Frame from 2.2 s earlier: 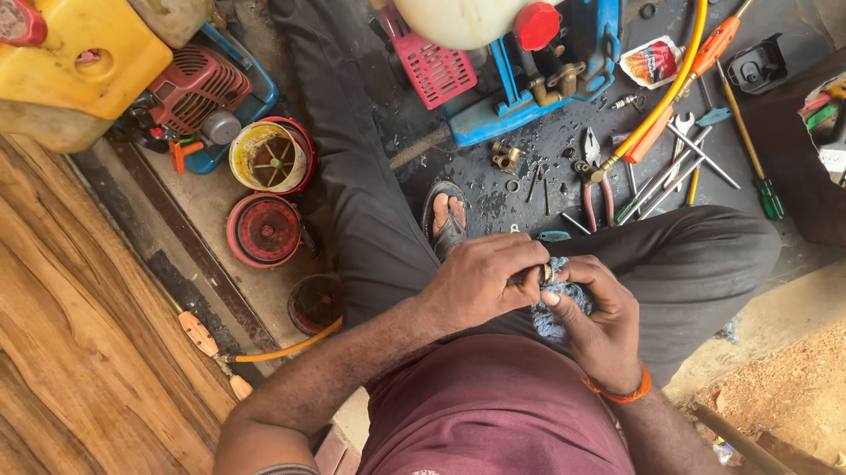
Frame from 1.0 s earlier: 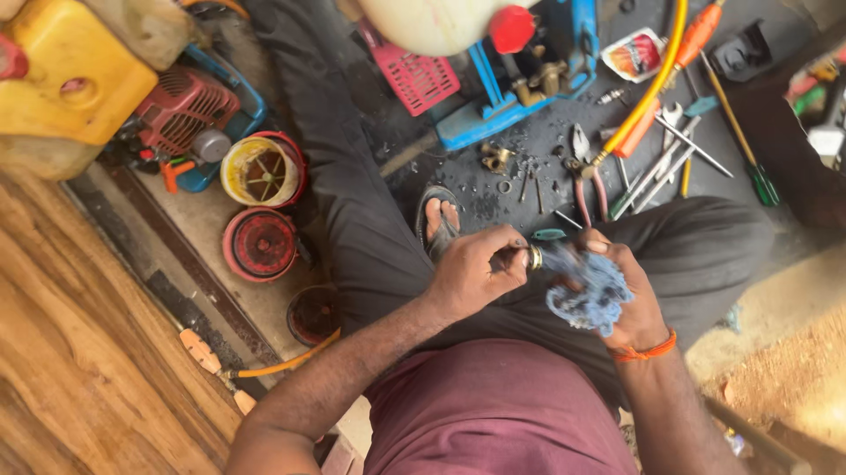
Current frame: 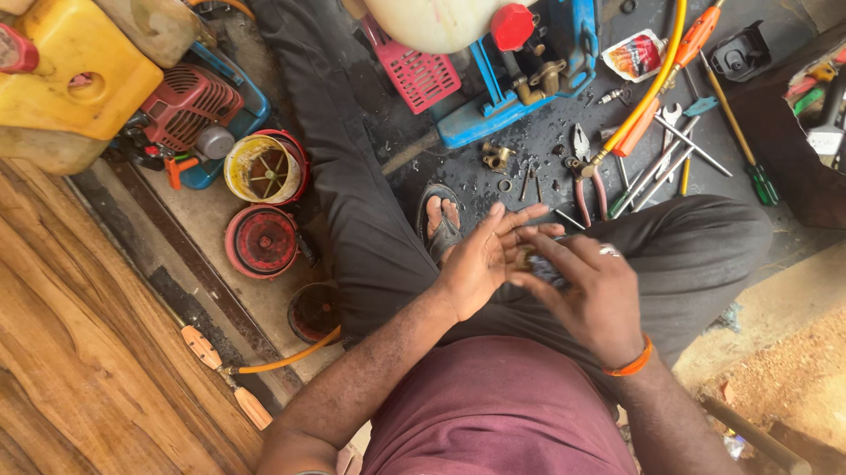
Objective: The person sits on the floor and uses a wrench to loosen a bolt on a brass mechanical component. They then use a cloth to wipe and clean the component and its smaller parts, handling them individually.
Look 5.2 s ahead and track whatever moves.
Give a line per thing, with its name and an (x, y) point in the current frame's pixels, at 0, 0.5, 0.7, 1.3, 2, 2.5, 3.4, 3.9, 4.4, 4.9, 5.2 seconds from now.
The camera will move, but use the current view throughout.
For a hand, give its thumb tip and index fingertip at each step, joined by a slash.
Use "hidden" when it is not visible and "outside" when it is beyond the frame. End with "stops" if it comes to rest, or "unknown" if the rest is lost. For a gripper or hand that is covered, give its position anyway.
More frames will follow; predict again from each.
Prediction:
blue cleaning rag: (545, 268) (561, 236) (613, 209) (730, 173) (538, 261) (569, 239) (621, 256) (553, 250) (621, 266) (582, 270) (648, 240)
small brass ring fitting: (524, 256) (519, 262) (518, 265) (513, 273) hidden hidden (551, 242) (553, 245) (554, 248) (567, 260) (565, 247)
left hand: (492, 208)/(542, 215) (523, 230)/(549, 248) (519, 263)/(587, 251) (491, 202)/(559, 231) (525, 214)/(548, 197) (534, 236)/(545, 230) (538, 236)/(540, 216) (534, 229)/(534, 216) (544, 240)/(553, 224) (557, 250)/(561, 222) (551, 240)/(568, 210)
right hand: (522, 284)/(539, 242) (541, 242)/(539, 227) (627, 176)/(621, 176) (758, 174)/(716, 162) (536, 263)/(541, 240) (565, 233)/(576, 229) (625, 230)/(624, 225) (553, 255)/(552, 228) (683, 237)/(644, 213) (571, 243)/(574, 231) (699, 182)/(651, 190)

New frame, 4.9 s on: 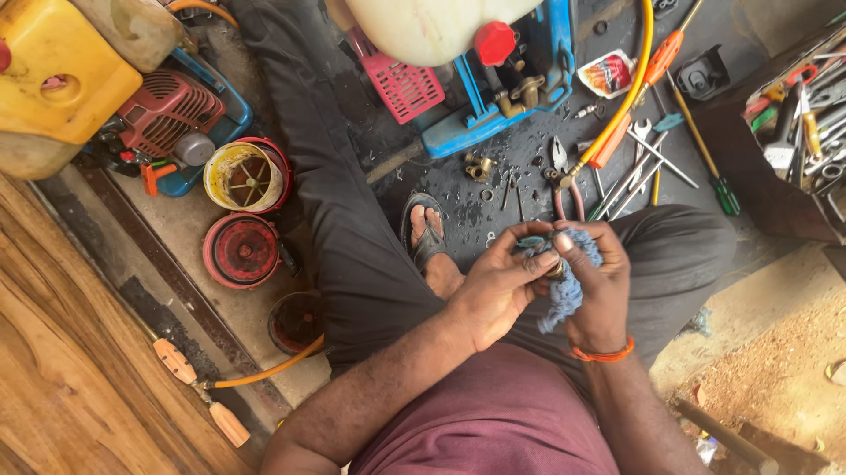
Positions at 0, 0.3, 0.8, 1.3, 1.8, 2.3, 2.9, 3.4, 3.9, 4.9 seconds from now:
blue cleaning rag: (568, 274) (629, 245) (628, 233) (555, 295) (595, 254) (559, 273) (545, 277) (571, 257) (540, 267) (547, 257)
small brass ring fitting: (554, 265) (551, 253) (535, 246) (536, 252) (536, 258) hidden hidden (527, 261) hidden hidden
left hand: (544, 255)/(546, 229) (538, 245)/(553, 217) (531, 246)/(551, 245) (529, 278)/(543, 286) (529, 262)/(547, 282) (527, 261)/(542, 269) (522, 249)/(539, 271) (521, 263)/(528, 286) (526, 266)/(526, 297) (528, 265)/(542, 284)
right hand: (557, 249)/(560, 237) (675, 189)/(631, 197) (633, 219)/(633, 196) (539, 296)/(539, 270) (607, 214)/(574, 214) (542, 262)/(546, 249) (527, 280)/(527, 252) (588, 227)/(567, 223) (529, 264)/(531, 259) (546, 251)/(544, 243)

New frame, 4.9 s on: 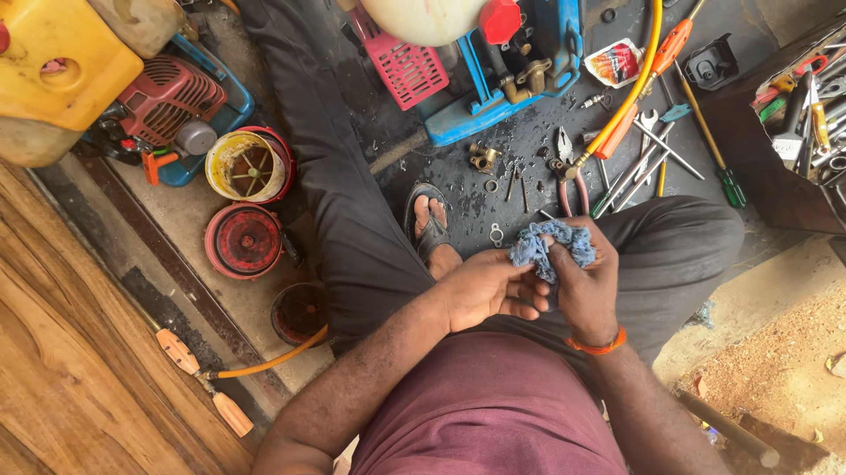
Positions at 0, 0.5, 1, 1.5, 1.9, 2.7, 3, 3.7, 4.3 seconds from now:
blue cleaning rag: (550, 247) (589, 244) (583, 254) (535, 252) (553, 299) (539, 277) (566, 322) (540, 315) (533, 283)
small brass ring fitting: hidden (507, 243) (514, 238) hidden hidden hidden (540, 268) (524, 257) (509, 248)
left hand: (530, 255)/(544, 274) (496, 230)/(527, 224) (505, 225)/(523, 235) (510, 224)/(511, 240) (535, 234)/(523, 231) (517, 243)/(501, 247) (536, 282)/(527, 250) (534, 254)/(508, 258) (504, 256)/(512, 240)
right hand: (549, 240)/(547, 233) (591, 228)/(587, 212) (577, 234)/(583, 224) (550, 279)/(534, 241) (547, 297)/(528, 256) (531, 295)/(516, 255) (560, 302)/(543, 265) (537, 296)/(514, 267) (528, 295)/(521, 267)

